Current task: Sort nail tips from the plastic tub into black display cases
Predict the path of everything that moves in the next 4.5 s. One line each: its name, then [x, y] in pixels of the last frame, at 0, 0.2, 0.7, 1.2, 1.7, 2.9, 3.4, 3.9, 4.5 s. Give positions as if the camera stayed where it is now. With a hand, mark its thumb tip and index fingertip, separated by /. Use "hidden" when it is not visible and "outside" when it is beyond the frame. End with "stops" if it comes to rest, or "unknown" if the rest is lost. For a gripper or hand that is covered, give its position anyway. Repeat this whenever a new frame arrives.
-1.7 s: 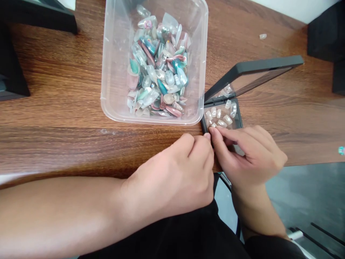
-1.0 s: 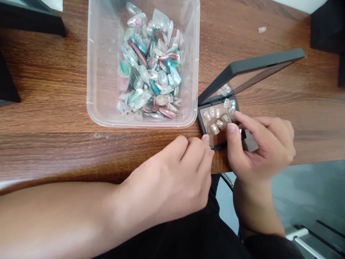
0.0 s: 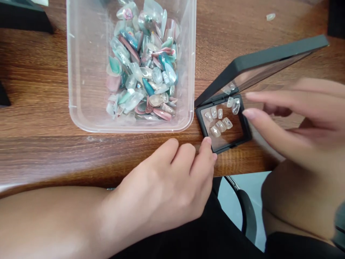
small clear glitter nail tip: [230, 102] [228, 102] [229, 104] [230, 106] [231, 102] [224, 112] [224, 112] [224, 112] [221, 111]
large silver glitter nail tip: [236, 106] [236, 106] [236, 106] [236, 106] [236, 106] [235, 104] [232, 104] [231, 106] [229, 101]
right hand: [243, 114]/[243, 101] [232, 106]/[230, 100] [230, 103]/[229, 104] [235, 103]/[236, 115] [236, 102]/[233, 110] [236, 114]/[237, 98] [236, 113]/[229, 98] [233, 117]/[228, 100] [226, 115]/[217, 111]

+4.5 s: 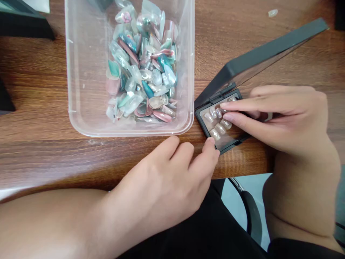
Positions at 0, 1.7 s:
large silver glitter nail tip: [231, 101] [237, 105]
left hand: [199, 170]/[215, 154] [144, 117]/[150, 91]
right hand: [228, 115]/[218, 111] [241, 101]/[243, 110]

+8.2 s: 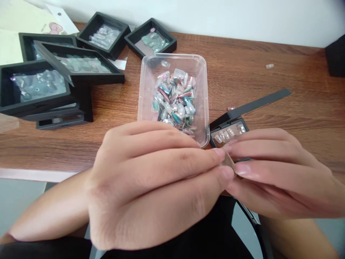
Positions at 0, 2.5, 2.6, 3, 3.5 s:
clear plastic adhesive sheet: [229, 163] hidden [278, 161] [267, 157] [267, 157]
left hand: [234, 187]/[226, 179] [219, 159]/[218, 178] [226, 171]/[214, 177] [220, 172]/[212, 174] [219, 174]/[198, 195]

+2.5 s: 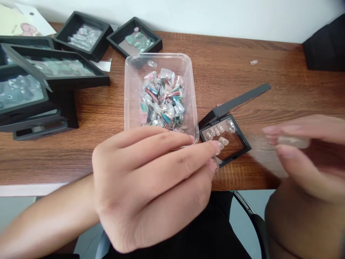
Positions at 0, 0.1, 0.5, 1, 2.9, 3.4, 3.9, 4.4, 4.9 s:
open black hinged display case: [224, 138] [224, 138] [224, 138] [224, 138] [224, 138] [224, 138] [224, 138] [228, 133] [229, 133]
large silver glitter nail tip: hidden hidden hidden hidden [219, 185] [229, 221] [276, 153] [239, 136] [235, 135]
clear plastic adhesive sheet: hidden [266, 153] [256, 150] [256, 150] hidden hidden hidden hidden hidden
left hand: [205, 158]/[207, 176] [212, 169]/[204, 175] [209, 169]/[203, 172] [209, 171]/[190, 195] [186, 229]/[219, 212] [204, 245]/[220, 225] [213, 198]/[232, 175] [215, 200]/[225, 169] [216, 202]/[224, 175]

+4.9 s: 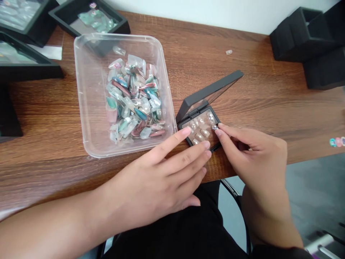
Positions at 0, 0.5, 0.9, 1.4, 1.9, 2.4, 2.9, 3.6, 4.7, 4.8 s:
champagne glitter nail tip: [205, 132] [205, 132] [205, 132] [205, 132] [205, 132] [205, 132] [205, 132] [201, 133] [209, 126] [209, 126]
left hand: [200, 198]/[207, 169] [190, 185]/[205, 167] [189, 183]/[203, 167] [187, 181]/[202, 166] [185, 183]/[201, 165] [188, 186]/[200, 166] [188, 181]/[200, 164] [187, 179]/[201, 164] [182, 175]/[212, 158] [184, 177]/[213, 160]
right hand: [220, 134]/[215, 130] [220, 132]/[215, 121] [209, 131]/[206, 127] [210, 128]/[208, 122] [218, 137]/[212, 134] [215, 138]/[206, 135] [211, 136]/[206, 134] [208, 138]/[204, 130] [214, 133]/[206, 137] [214, 134]/[208, 136]

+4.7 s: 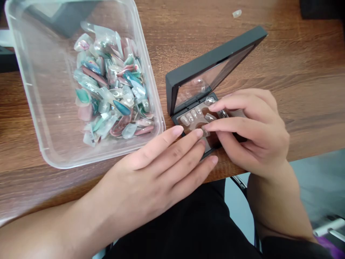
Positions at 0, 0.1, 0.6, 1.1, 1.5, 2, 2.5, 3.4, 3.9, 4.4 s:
champagne glitter nail tip: [210, 118] [211, 117] [211, 117] [210, 121] [205, 125] [207, 131] [213, 123] hidden hidden hidden
left hand: [179, 179]/[215, 158] [181, 180]/[217, 160] [185, 180]/[201, 152] [181, 172]/[200, 141] [184, 180]/[201, 142] [181, 180]/[202, 146] [196, 198]/[211, 148] [179, 183]/[198, 146] [182, 184]/[199, 150] [178, 191]/[199, 147]
right hand: [218, 125]/[207, 131] [218, 126]/[209, 130] [222, 129]/[198, 129] [214, 132]/[198, 135] [215, 134]/[204, 137] [215, 131]/[202, 129] [219, 131]/[220, 130] [203, 126]/[199, 126] [199, 129]/[204, 129] [213, 131]/[204, 130]

